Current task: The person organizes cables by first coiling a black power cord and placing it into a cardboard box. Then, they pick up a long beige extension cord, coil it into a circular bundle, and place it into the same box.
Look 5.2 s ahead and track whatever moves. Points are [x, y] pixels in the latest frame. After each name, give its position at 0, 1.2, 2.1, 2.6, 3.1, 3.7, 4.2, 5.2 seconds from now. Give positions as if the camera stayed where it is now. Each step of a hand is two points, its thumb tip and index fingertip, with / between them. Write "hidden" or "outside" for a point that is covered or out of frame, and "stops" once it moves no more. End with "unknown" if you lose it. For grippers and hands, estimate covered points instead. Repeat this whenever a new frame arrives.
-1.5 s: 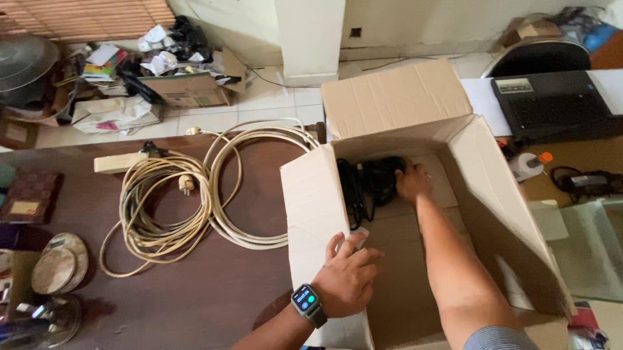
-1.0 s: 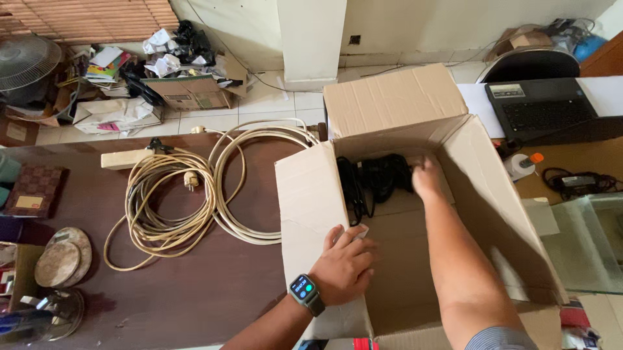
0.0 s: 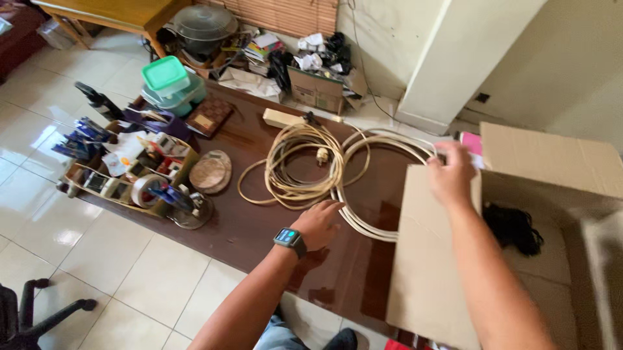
thick off-white cable: [382, 183] [390, 161] [335, 160] [337, 232] outside outside outside outside
left hand: [338, 226]/[344, 202] [304, 200]/[313, 184] [311, 161]/[318, 157] [330, 221]/[332, 215] [234, 323]/[246, 303] outside outside outside
right hand: [434, 158]/[440, 148] [358, 178]/[368, 183] [325, 201]/[331, 198] [303, 271]/[312, 267] [299, 297]/[314, 289] outside outside outside

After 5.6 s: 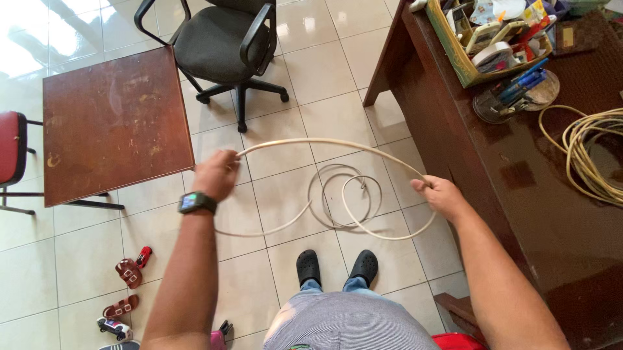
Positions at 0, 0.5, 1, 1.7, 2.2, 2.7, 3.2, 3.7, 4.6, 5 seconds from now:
thick off-white cable: [336, 190] [362, 195] [359, 197] [359, 187] [344, 188] [348, 193] [344, 194] [346, 193] [336, 202] [344, 195]
left hand: [239, 161]/[239, 157] [314, 178]/[303, 179] [287, 172]/[279, 167] [233, 165]/[229, 166] [311, 175]/[312, 169] [270, 154]/[263, 151] [330, 172]/[323, 163] [296, 164]/[285, 162] [347, 190]/[336, 187] [294, 186]/[284, 186]
right hand: [411, 182]/[416, 191] [385, 189]/[401, 194] [410, 170]/[419, 182] [452, 180]/[465, 191] [370, 177]/[377, 178] [426, 190]/[436, 197] [368, 180]/[382, 186] [409, 178]/[420, 187] [373, 193]/[375, 189] [461, 199]/[458, 195]

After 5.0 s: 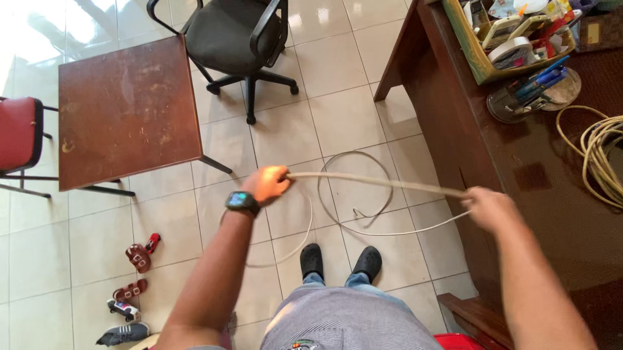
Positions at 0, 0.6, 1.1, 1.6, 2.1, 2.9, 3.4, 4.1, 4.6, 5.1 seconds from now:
thick off-white cable: [346, 194] [352, 189] [355, 185] [350, 178] [324, 187] [355, 186] [344, 193] [333, 204] [360, 201] [368, 196]
left hand: [296, 183]/[285, 183] [292, 180]/[283, 182] [282, 177]/[275, 180] [308, 182]/[303, 183] [289, 170]/[297, 187] [291, 190]/[277, 172] [289, 138]/[291, 129] [246, 179]/[260, 179] [298, 179]/[304, 178] [333, 174]/[321, 161]
right hand: [466, 202]/[463, 198] [447, 186]/[442, 184] [433, 154]/[428, 156] [373, 131]/[373, 133] [346, 219]/[352, 216] [373, 149]/[365, 140] [328, 249]/[322, 248] [410, 191]/[405, 188] [408, 166]/[398, 164] [388, 177]/[384, 163]

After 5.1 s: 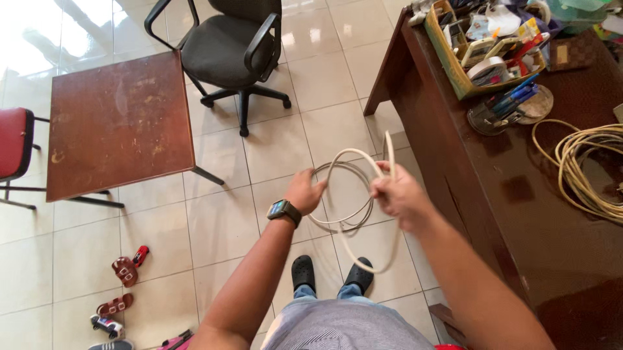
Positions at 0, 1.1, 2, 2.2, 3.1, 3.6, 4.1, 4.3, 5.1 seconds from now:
thick off-white cable: [358, 199] [331, 206] [330, 201] [326, 199] [331, 186] [342, 199] [336, 200] [338, 197] [343, 190]
left hand: [325, 179]/[313, 166] [320, 187]/[313, 187] [313, 172]/[307, 179] [281, 169]/[279, 179] [256, 180]/[261, 189] [291, 169]/[281, 172] [307, 161]/[298, 162] [304, 161]/[293, 163] [292, 159]/[289, 159]
right hand: [377, 180]/[374, 167] [339, 188]/[325, 177] [338, 177]/[337, 172] [354, 170]/[362, 178] [386, 152]/[386, 164] [349, 160]/[362, 161] [359, 165]/[365, 170] [377, 154]/[371, 164] [433, 131]/[424, 142]

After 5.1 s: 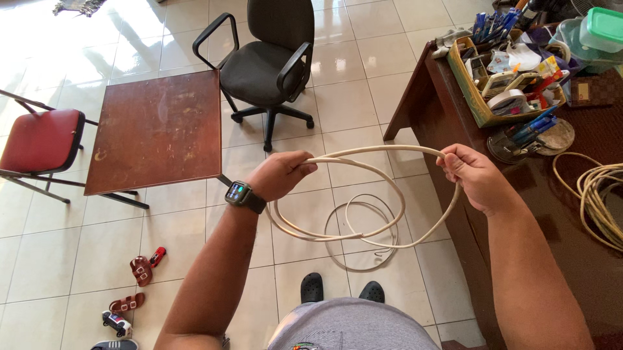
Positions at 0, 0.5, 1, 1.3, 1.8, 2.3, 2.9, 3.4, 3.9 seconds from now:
thick off-white cable: [358, 202] [351, 198] [347, 189] [339, 191] [341, 194] [334, 202] [356, 203] [357, 211] [367, 203]
left hand: [314, 168]/[311, 168] [314, 155]/[306, 161] [296, 147]/[294, 153] [292, 151]/[287, 158] [294, 155]/[289, 163] [294, 163]/[288, 169] [296, 177]/[292, 183] [339, 172]/[329, 168] [354, 161]/[344, 161]
right hand: [447, 154]/[439, 164] [420, 182]/[414, 181] [374, 225]/[371, 212] [379, 219]/[375, 214] [371, 222]/[368, 220] [380, 223]/[376, 211] [406, 181]/[398, 181] [396, 180]/[391, 182] [402, 235]/[403, 222]

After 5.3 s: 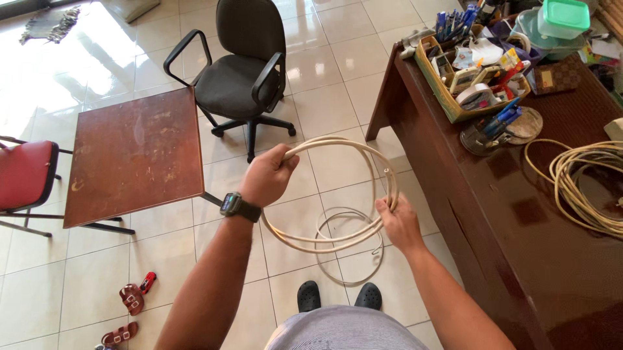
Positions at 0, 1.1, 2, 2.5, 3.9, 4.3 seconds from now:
thick off-white cable: [333, 199] [352, 235] [358, 235] [344, 215] stops
left hand: [297, 157]/[293, 159] [353, 204]/[346, 191] [362, 202]/[356, 200] [338, 178]/[324, 179] [348, 178]/[336, 177] [345, 181]/[330, 180]
right hand: [378, 201]/[380, 206] [372, 201]/[368, 194] [365, 200]/[368, 194] [407, 183]/[400, 187] [380, 184]/[388, 177] [368, 191]/[380, 179]

